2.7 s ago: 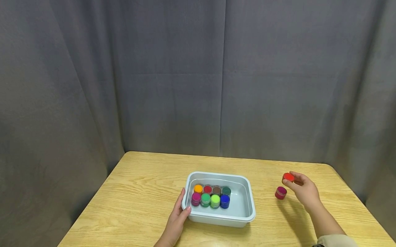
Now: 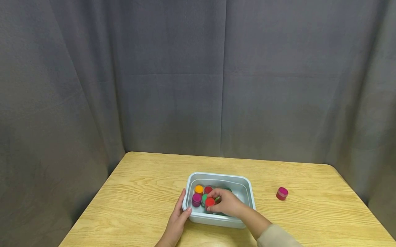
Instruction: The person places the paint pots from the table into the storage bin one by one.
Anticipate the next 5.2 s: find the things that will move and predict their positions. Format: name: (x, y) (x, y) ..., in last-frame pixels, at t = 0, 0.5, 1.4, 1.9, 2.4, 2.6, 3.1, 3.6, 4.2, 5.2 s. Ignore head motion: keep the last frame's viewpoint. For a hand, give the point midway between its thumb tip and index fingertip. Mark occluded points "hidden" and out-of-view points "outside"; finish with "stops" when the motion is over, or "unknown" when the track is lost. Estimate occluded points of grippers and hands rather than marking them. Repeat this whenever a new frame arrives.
magenta paint pot: (282, 193) (282, 193) (282, 193) (282, 193) (282, 193) (282, 193) (282, 193) (282, 193) (283, 190) (248, 180)
right hand: (207, 200) (207, 201) (211, 195) (233, 178) (260, 172) (268, 174) (277, 182) (278, 185) (277, 182) (244, 174)

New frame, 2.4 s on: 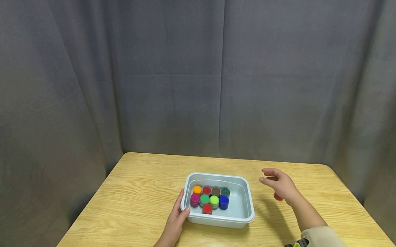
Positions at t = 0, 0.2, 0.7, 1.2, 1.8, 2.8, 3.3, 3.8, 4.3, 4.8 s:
magenta paint pot: (278, 196) (278, 196) (278, 196) (280, 193) (281, 190) (246, 180) (228, 191) (223, 201) (221, 204) (220, 205)
right hand: (258, 172) (266, 174) (274, 182) (275, 185) (275, 182) (242, 175) (225, 185) (218, 197) (217, 200) (217, 201)

